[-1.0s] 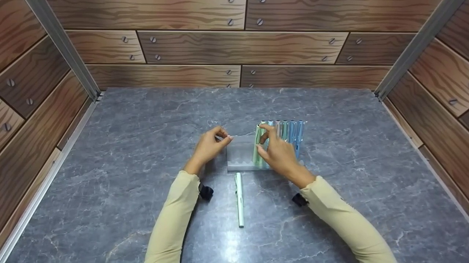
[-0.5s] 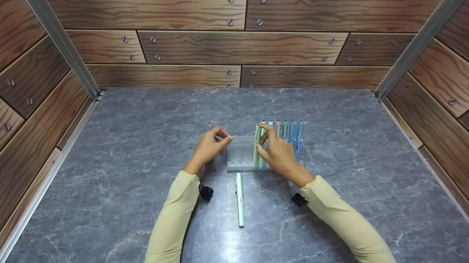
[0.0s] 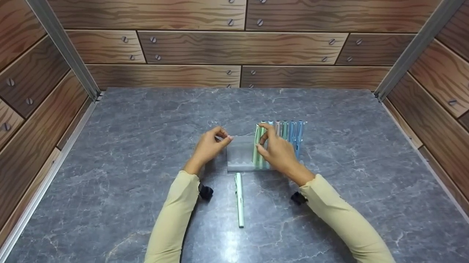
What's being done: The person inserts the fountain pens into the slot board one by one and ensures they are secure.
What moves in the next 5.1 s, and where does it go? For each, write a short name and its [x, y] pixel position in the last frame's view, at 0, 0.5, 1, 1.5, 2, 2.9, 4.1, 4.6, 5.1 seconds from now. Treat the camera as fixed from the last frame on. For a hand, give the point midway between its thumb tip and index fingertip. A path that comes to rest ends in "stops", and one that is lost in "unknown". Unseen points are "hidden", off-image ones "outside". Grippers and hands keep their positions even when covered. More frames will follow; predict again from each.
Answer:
right hand: [264, 138] [263, 137] [263, 140] [258, 153] [252, 164] [244, 180] [241, 187] [244, 187] [245, 184]

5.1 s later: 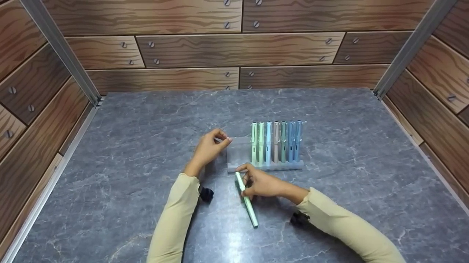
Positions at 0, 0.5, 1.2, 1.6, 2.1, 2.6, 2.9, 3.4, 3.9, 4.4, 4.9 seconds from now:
light green fountain pen: [247, 199] [248, 184] [250, 166] [250, 159] [252, 147] [250, 142] stops
right hand: [246, 185] [250, 169] [253, 154] [254, 147] [258, 138] [255, 134] [254, 136] [253, 139] [253, 139] [253, 138] [259, 135]

